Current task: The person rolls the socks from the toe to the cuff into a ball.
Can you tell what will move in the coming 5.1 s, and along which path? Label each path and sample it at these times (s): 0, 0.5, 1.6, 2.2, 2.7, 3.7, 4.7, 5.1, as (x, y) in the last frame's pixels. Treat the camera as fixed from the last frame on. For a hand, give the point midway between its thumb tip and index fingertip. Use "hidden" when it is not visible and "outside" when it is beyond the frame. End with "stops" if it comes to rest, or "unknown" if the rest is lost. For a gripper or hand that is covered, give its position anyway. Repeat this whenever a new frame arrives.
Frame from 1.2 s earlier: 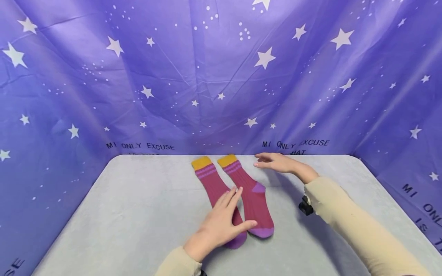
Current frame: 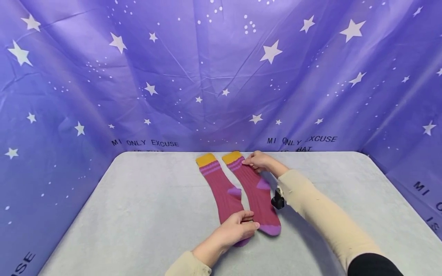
pink sock with yellow cuff and purple toe: (255, 191) (248, 188) (224, 192) (225, 195) stops
pink sock with yellow cuff and purple toe: (225, 196) (225, 196) (225, 196) (225, 196) (225, 196) (225, 196) (238, 241) (241, 238)
left hand: (261, 221) (250, 211) (222, 216) (225, 223) (234, 238) (235, 237) (231, 236) (230, 232)
right hand: (247, 164) (240, 157) (220, 168) (231, 179) (238, 182) (247, 227) (249, 237) (247, 236)

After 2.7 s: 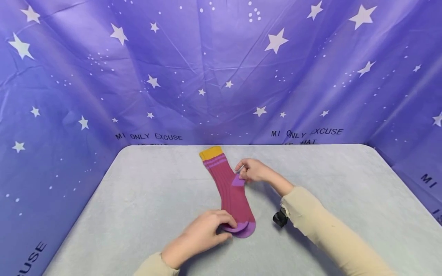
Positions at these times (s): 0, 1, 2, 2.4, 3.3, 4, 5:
pink sock with yellow cuff and purple toe: (247, 232) (247, 232) (243, 234) (244, 229) (233, 224) (233, 223) (230, 219)
left hand: (238, 231) (239, 230) (236, 229) (234, 225) (224, 223) (225, 224) (221, 221)
right hand: (242, 175) (251, 220) (254, 230) (251, 229) (244, 223) stops

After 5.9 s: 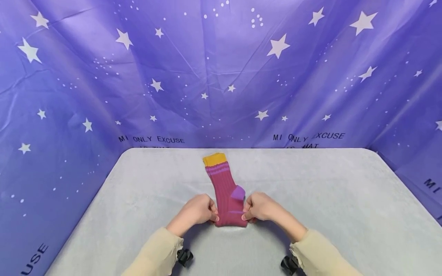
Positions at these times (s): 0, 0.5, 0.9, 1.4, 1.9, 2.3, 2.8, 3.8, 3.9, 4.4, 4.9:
pink sock with yellow cuff and purple toe: (231, 219) (232, 218) (232, 217) (230, 212) (230, 213) (231, 213) (232, 210) (233, 206) (232, 205) (227, 203) (225, 205)
left hand: (219, 221) (222, 221) (223, 224) (221, 217) (222, 216) (222, 215) (221, 211) (224, 211) (224, 209) (220, 207) (218, 205)
right hand: (248, 220) (247, 217) (244, 223) (244, 213) (245, 214) (247, 214) (249, 210) (243, 211) (243, 210) (238, 204) (238, 203)

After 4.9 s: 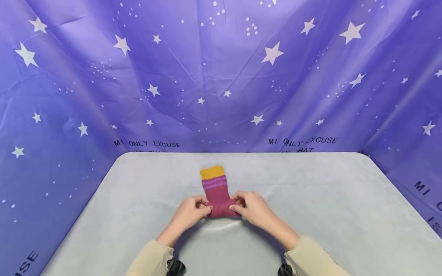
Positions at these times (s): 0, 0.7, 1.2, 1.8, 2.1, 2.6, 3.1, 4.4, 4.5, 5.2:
pink sock with yellow cuff and purple toe: (218, 195) (219, 192) (218, 192) (219, 190) (218, 190) (215, 194) (214, 192) (215, 191) (214, 190) (214, 185)
pink sock with yellow cuff and purple toe: (221, 209) (222, 205) (222, 204) (221, 201) (220, 201) (215, 202) (214, 200) (215, 196) (215, 196) (214, 187)
left hand: (214, 209) (215, 208) (214, 204) (216, 205) (214, 202) (208, 203) (207, 200) (210, 200) (209, 200) (210, 185)
right hand: (234, 206) (236, 200) (231, 207) (232, 203) (230, 201) (224, 204) (226, 197) (226, 189) (224, 191) (225, 187)

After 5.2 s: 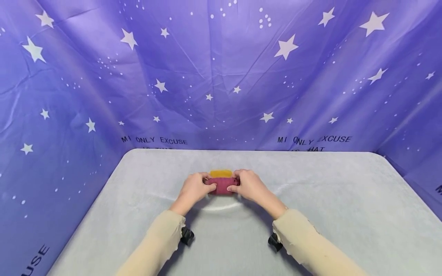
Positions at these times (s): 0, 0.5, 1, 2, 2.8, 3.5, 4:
pink sock with yellow cuff and purple toe: (222, 184) (227, 181) (233, 178) (245, 193) (245, 198) (252, 213) (250, 206)
pink sock with yellow cuff and purple toe: (222, 186) (227, 183) (233, 180) (245, 194) (245, 200) (252, 214) (250, 208)
left hand: (217, 184) (219, 177) (225, 179) (243, 188) (245, 198) (260, 207) (257, 203)
right hand: (233, 187) (235, 181) (237, 174) (257, 193) (268, 178) (263, 194) (264, 194)

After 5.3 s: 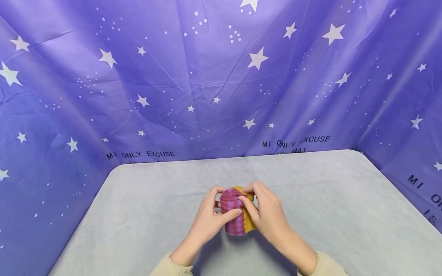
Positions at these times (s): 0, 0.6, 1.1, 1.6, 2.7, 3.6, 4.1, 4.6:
pink sock with yellow cuff and purple toe: (235, 211) (231, 200) (230, 196) (234, 204) (225, 194) (229, 186) (230, 183) (233, 190)
pink sock with yellow cuff and purple toe: (234, 213) (231, 201) (230, 197) (234, 205) (224, 196) (228, 188) (230, 185) (233, 191)
left hand: (238, 202) (230, 193) (228, 191) (229, 197) (222, 196) (226, 187) (227, 186) (231, 191)
right hand: (245, 195) (239, 201) (244, 202) (244, 202) (244, 201) (244, 188) (238, 198) (247, 188)

